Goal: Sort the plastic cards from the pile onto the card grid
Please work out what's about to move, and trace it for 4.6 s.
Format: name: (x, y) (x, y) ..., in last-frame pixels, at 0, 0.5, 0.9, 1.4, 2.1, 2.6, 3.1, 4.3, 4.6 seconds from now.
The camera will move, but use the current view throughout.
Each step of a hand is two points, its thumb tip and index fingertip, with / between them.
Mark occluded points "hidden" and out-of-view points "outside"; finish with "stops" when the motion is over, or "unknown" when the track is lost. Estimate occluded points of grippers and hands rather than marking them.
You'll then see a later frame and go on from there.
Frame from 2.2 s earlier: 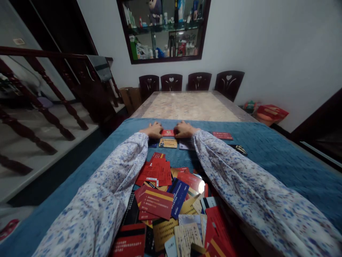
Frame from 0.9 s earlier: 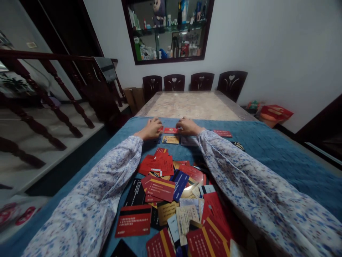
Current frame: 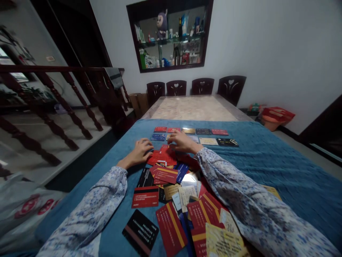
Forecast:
left hand: (151, 153)/(155, 151) (151, 160)/(154, 156) (151, 161)/(154, 156) (150, 159)/(153, 157) (150, 152)/(153, 153) (152, 151)/(155, 151) (150, 151)/(154, 149) (153, 156)/(154, 148) (152, 156)/(154, 147)
right hand: (170, 146)/(168, 146) (164, 162)/(165, 156) (162, 165)/(164, 158) (162, 164)/(165, 159) (166, 152)/(165, 152) (166, 152)/(165, 152) (166, 153)/(166, 153) (167, 153)/(162, 145) (167, 153)/(163, 145)

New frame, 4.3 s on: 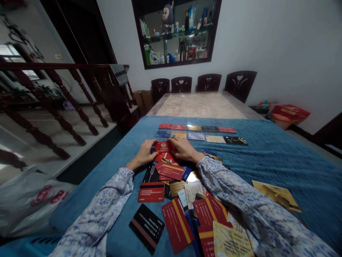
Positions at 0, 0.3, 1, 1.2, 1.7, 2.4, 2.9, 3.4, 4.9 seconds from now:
red cards with gold emblem: (162, 146) (163, 146) (163, 145) (164, 145) (165, 144) (174, 132) (178, 127) stops
left hand: (157, 152)/(159, 144) (157, 153)/(159, 143) (157, 151)/(159, 142) (157, 151)/(159, 142) (158, 150)/(161, 142) (167, 138)/(170, 130) (171, 131)/(173, 127) stops
right hand: (172, 150)/(167, 142) (172, 150)/(168, 141) (173, 148)/(169, 143) (173, 149)/(170, 143) (174, 147)/(173, 144) (182, 138)/(181, 134) (184, 132)/(184, 128) stops

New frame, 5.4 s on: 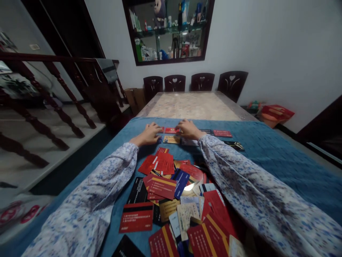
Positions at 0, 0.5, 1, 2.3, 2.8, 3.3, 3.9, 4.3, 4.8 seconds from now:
red cards with gold emblem: (163, 163) (163, 163) (163, 160) (158, 160) (157, 161) (156, 159) (156, 157) (157, 155) (157, 153)
left hand: (160, 137)/(163, 133) (155, 156)/(167, 152) (147, 163)/(161, 158) (151, 167)/(155, 164) (149, 163)/(151, 166) (147, 161)/(154, 153) (148, 159)/(152, 153) (148, 158)/(152, 151) (149, 159)/(152, 148)
right hand: (177, 134)/(175, 131) (174, 145)/(172, 145) (166, 158)/(166, 156) (164, 169)/(165, 165) (164, 160)/(167, 164) (166, 157)/(160, 151) (166, 159)/(163, 149) (166, 161)/(163, 150) (167, 155)/(163, 147)

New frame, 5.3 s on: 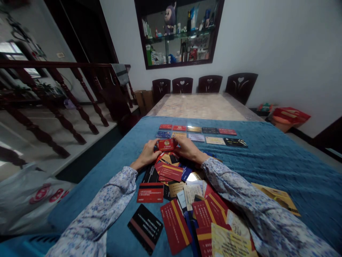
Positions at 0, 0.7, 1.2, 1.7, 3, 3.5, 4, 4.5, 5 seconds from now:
red cards with gold emblem: (166, 145) (167, 143) (171, 135) (177, 129) stops
left hand: (159, 151)/(161, 140) (159, 149)/(163, 141) (164, 140)/(167, 134) (169, 133)/(172, 128) (173, 131)/(174, 130) (173, 131)/(175, 130) (172, 130)/(176, 127) (167, 136)/(172, 132) (167, 147)/(173, 142)
right hand: (175, 149)/(172, 144) (174, 149)/(174, 143) (179, 140)/(179, 137) (183, 134)/(184, 130) (185, 131)/(186, 129) (185, 131)/(185, 130) (185, 131)/(185, 129) (186, 129)/(184, 127) (183, 139)/(181, 137)

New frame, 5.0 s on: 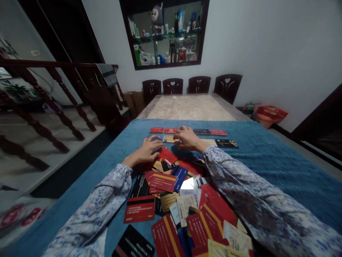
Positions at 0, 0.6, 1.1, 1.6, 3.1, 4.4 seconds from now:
red cards with gold emblem: (168, 156) (165, 156) (165, 157) (166, 158) (167, 149) (168, 148)
left hand: (158, 153)/(164, 147) (158, 159)/(166, 156) (158, 161)/(164, 159) (159, 160)/(158, 164) (159, 153)/(162, 147) (160, 154)/(162, 143)
right hand: (175, 143)/(173, 141) (168, 166)/(172, 158) (171, 167)/(172, 161) (174, 166)/(173, 161) (178, 150)/(176, 145) (177, 152)/(175, 146)

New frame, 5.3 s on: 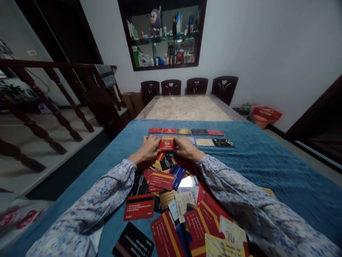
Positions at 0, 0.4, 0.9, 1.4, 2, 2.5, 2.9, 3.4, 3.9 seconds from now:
red cards with gold emblem: (167, 145) (168, 139) (169, 132) stops
left hand: (158, 150)/(162, 143) (160, 144)/(164, 138) (162, 137)/(164, 133) (163, 135)/(165, 132) (163, 135)/(164, 134) (163, 135)/(165, 134) (163, 135)/(165, 134) (161, 134)/(165, 130) (158, 136)/(161, 132)
right hand: (176, 149)/(174, 146) (176, 144)/(175, 140) (176, 137)/(176, 132) (175, 135)/(176, 131) (175, 135)/(175, 132) (176, 135)/(175, 133) (176, 134)/(175, 132) (175, 135)/(176, 132) (173, 129)/(173, 131)

